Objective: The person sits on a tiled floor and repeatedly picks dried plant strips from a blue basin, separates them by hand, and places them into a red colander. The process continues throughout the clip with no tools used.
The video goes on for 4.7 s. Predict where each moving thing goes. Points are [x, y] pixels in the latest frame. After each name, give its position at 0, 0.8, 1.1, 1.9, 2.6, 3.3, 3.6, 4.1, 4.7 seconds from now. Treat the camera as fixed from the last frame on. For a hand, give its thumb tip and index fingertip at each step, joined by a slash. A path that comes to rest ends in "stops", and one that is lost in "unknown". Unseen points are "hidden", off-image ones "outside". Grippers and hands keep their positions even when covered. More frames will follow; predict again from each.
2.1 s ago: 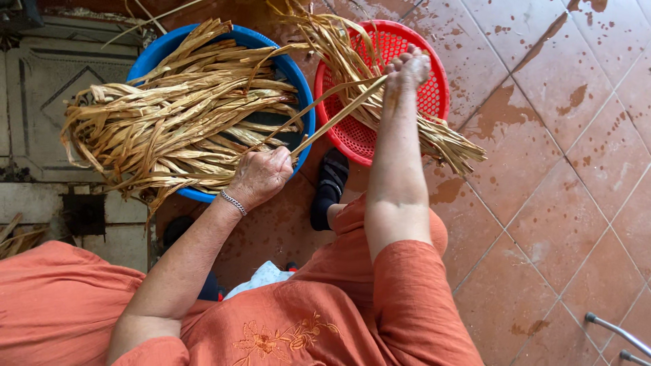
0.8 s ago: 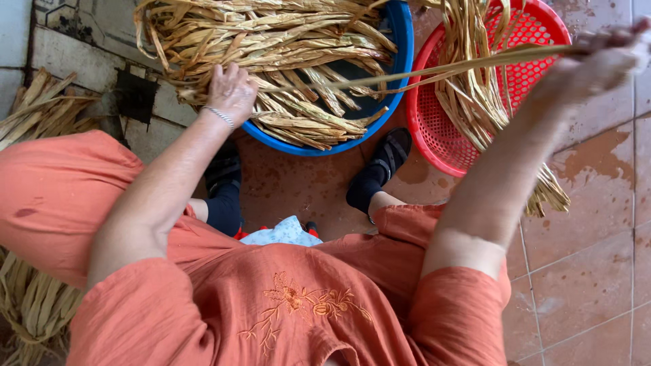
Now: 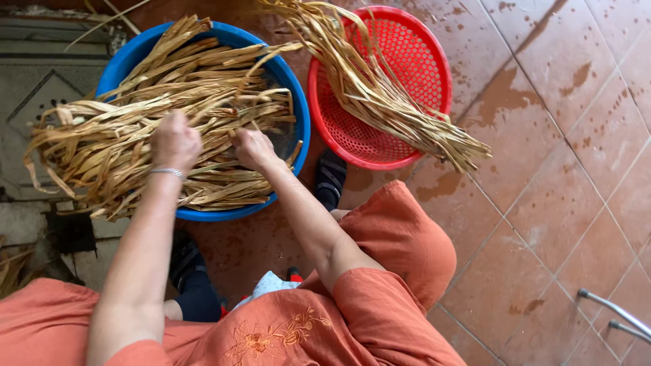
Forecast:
bunch of dried plant strips: [244, 124] [261, 187] [268, 207] [280, 170] [333, 141] [362, 121] [345, 121] [284, 138] [263, 153]
left hand: [186, 126]/[186, 125] [229, 231]/[233, 228] [247, 236]/[246, 224] [275, 184]/[275, 196] [294, 197]/[290, 198] [262, 218]/[256, 222] [211, 200]/[208, 203] [246, 182]/[241, 165] [227, 155]/[230, 150]
right hand: [228, 136]/[229, 134] [281, 172]/[282, 163] [281, 186]/[272, 177] [282, 148]/[273, 152] [411, 46]/[402, 58] [503, 37]/[490, 34] unknown

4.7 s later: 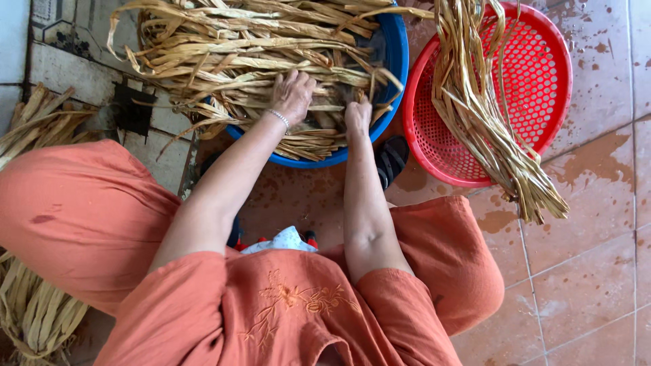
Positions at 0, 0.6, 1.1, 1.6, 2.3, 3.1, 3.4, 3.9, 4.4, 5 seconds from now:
bunch of dried plant strips: [341, 102] [339, 64] [340, 84] [358, 94] [409, 101] [419, 77] [340, 86] [320, 94] [375, 91] [325, 75]
left hand: [307, 87]/[312, 83] [320, 92]/[317, 83] [335, 86]/[336, 94] [348, 110]/[340, 118] [327, 148]/[321, 150] [273, 107]/[278, 91] [304, 116]/[302, 72] [307, 109]/[291, 81] [332, 49]/[330, 34] [290, 93]/[291, 84]
right hand: [354, 86]/[350, 83] [357, 57]/[359, 64] [341, 75]/[327, 77] [391, 51]/[380, 53] [552, 58]/[534, 44] [556, 42]/[544, 21] [356, 75]/[361, 55] [319, 100]/[321, 98] [384, 65]/[375, 67] [342, 60]/[338, 57]

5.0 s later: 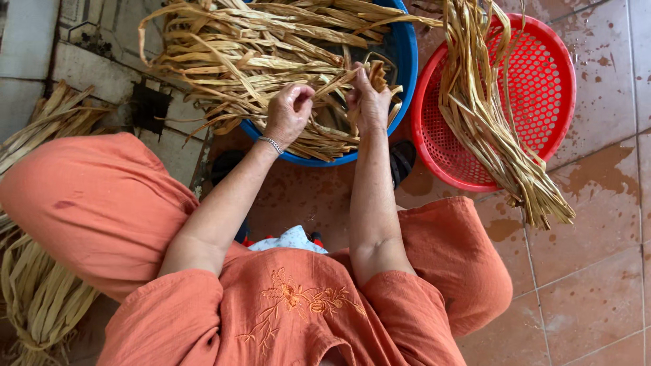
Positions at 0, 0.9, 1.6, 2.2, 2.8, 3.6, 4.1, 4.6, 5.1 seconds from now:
bunch of dried plant strips: [344, 81] [367, 108] [407, 115] [430, 104] [405, 110] [382, 101] [389, 101] [403, 118] [419, 114]
left hand: [310, 97]/[312, 88] [348, 123]/[341, 130] [298, 151]/[291, 155] [311, 95]/[312, 102] [330, 102]/[332, 101] [377, 81]/[376, 87] [378, 107]/[372, 114] [360, 147]/[353, 150] [317, 150]/[311, 152]
right hand: [360, 67]/[357, 64] [393, 73]/[385, 79] [525, 89]/[508, 86] [515, 66]/[514, 50] [426, 64]/[433, 58] [395, 69]/[383, 66] [418, 75]/[406, 76] [488, 78]/[474, 78] [554, 91]/[538, 85]

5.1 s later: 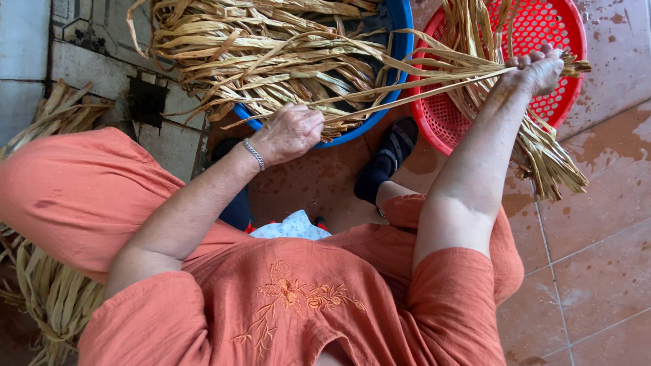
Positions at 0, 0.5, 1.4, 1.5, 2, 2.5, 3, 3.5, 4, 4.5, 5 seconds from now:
bunch of dried plant strips: [422, 81] [435, 70] [341, 41] [330, 59] [323, 85] [330, 87] [346, 79] [350, 89] [343, 97] [375, 88] [412, 87]
left hand: [317, 125]/[310, 129] [268, 101]/[273, 80] [278, 34]/[278, 23] [270, 46]/[270, 34] [278, 112]/[292, 91] [277, 95]/[293, 84] [342, 81]/[343, 82] [347, 92]/[345, 94] [349, 68]/[349, 79] [358, 111]/[354, 115] [324, 135]/[319, 140]
right hand: [569, 46]/[551, 41] [594, 20]/[580, 13] [475, 4]/[452, 14] [426, 17]/[415, 32] [363, 60]/[355, 77] [350, 58]/[356, 66] [357, 51]/[360, 51] [365, 51]/[359, 55] [356, 51]/[347, 52] [442, 37]/[432, 39] [550, 47]/[538, 45]

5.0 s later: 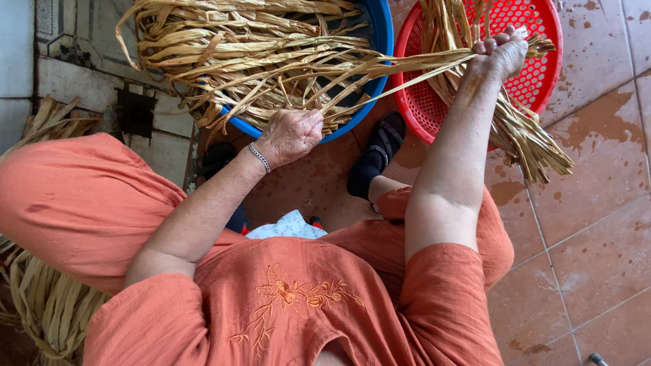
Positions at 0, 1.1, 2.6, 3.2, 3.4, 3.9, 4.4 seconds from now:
bunch of dried plant strips: [397, 71] [409, 44] [338, 77] [307, 56] [304, 61] [308, 58] [360, 31]
left hand: [314, 122]/[308, 128] [367, 78]/[365, 60] [302, 118]/[324, 68] [306, 42]/[309, 44] [300, 33]/[300, 34] [311, 35]/[311, 37] [352, 32]/[353, 36]
right hand: [528, 25]/[516, 24] outside [358, 22]/[364, 29] [311, 23]/[316, 18] [306, 22]/[301, 9] outside/[316, 3] outside

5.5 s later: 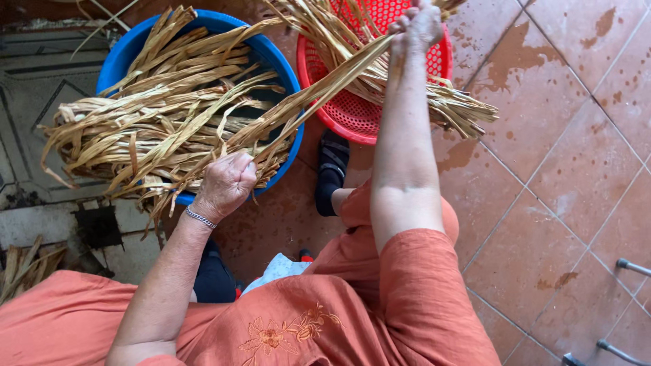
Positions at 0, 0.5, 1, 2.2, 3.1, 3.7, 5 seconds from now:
bunch of dried plant strips: [320, 91] [340, 66] [350, 43] [261, 86] [269, 99] [313, 82] [334, 45]
left hand: [251, 165]/[247, 170] [223, 168]/[220, 170] [212, 104]/[213, 107] [197, 104]/[196, 91] [252, 73]/[257, 81] [288, 115]/[291, 128] [264, 145]/[207, 88]
right hand: outside outside outside [244, 44]/[238, 54] [247, 50]/[239, 54] [343, 6]/[335, 6] outside

